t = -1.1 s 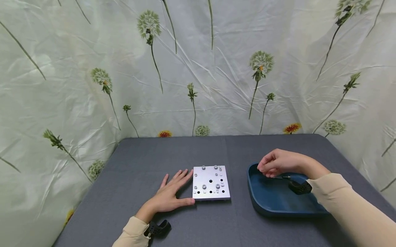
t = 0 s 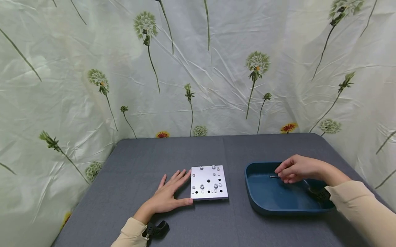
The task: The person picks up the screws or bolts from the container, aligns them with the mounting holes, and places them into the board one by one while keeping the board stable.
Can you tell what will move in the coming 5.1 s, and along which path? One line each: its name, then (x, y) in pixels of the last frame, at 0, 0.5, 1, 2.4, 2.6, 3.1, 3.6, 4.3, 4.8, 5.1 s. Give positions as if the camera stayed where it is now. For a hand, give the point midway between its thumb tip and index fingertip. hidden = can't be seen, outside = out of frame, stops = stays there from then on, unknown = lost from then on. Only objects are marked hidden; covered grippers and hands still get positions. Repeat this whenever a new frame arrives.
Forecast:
right hand: (278, 176) (273, 180) (275, 185) (282, 185) stops

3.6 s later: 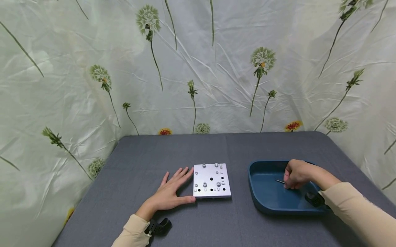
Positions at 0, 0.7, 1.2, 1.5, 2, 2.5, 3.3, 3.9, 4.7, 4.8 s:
long thin silver screw: (280, 182) (280, 181) (280, 181) (280, 183) (281, 182) (280, 183) (278, 183) (275, 181) (267, 172) (265, 171)
right hand: (286, 186) (286, 186) (286, 183) (286, 183) (286, 183) (285, 183) (283, 184) (280, 182) (271, 173) (270, 173)

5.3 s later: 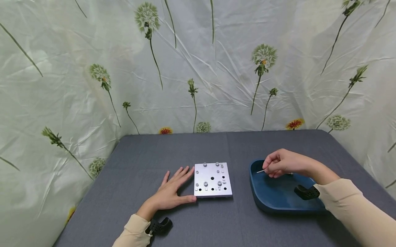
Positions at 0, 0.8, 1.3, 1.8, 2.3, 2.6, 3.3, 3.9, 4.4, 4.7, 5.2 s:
long thin silver screw: (261, 171) (256, 170) (250, 167) (242, 167) (236, 167) (232, 168) (226, 173) (225, 175) stops
right hand: (265, 172) (259, 171) (253, 168) (244, 167) (238, 168) (235, 168) (227, 171) (224, 174) (222, 175) stops

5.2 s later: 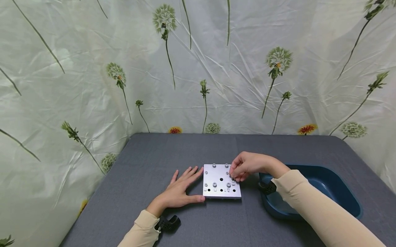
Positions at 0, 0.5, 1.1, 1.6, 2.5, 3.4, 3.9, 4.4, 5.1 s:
short silver screw: (301, 180) (301, 180) (301, 180) (301, 180) (301, 180) (301, 180) (301, 180) (299, 183) (296, 186)
right hand: (230, 178) (230, 179) (232, 177) (244, 171) (273, 171) (303, 180) (306, 183) (301, 186) (298, 191)

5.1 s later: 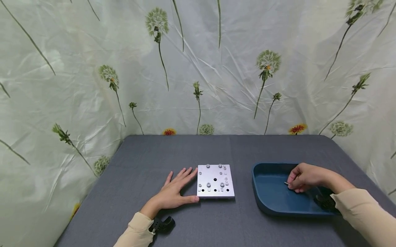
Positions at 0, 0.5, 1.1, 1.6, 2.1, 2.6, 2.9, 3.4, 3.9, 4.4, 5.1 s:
short silver screw: (287, 184) (287, 184) (288, 184) (286, 184) (283, 182) (280, 179) (276, 177) (265, 174) (257, 173) (247, 170) (240, 168)
right hand: (289, 188) (290, 190) (290, 188) (288, 187) (285, 185) (282, 183) (278, 180) (267, 177) (259, 175) (248, 172) (241, 170)

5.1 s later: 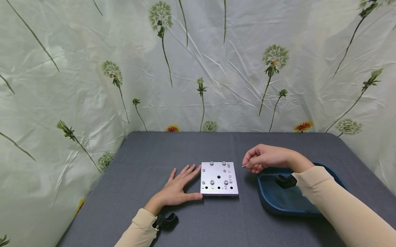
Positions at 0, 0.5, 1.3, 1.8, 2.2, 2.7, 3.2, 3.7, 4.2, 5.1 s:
short silver screw: (244, 166) (241, 163) (230, 164) (226, 166) (224, 169) (222, 171) (220, 173) (220, 175) stops
right hand: (245, 168) (241, 165) (230, 167) (226, 168) (224, 169) (221, 171) (220, 172) (219, 175) stops

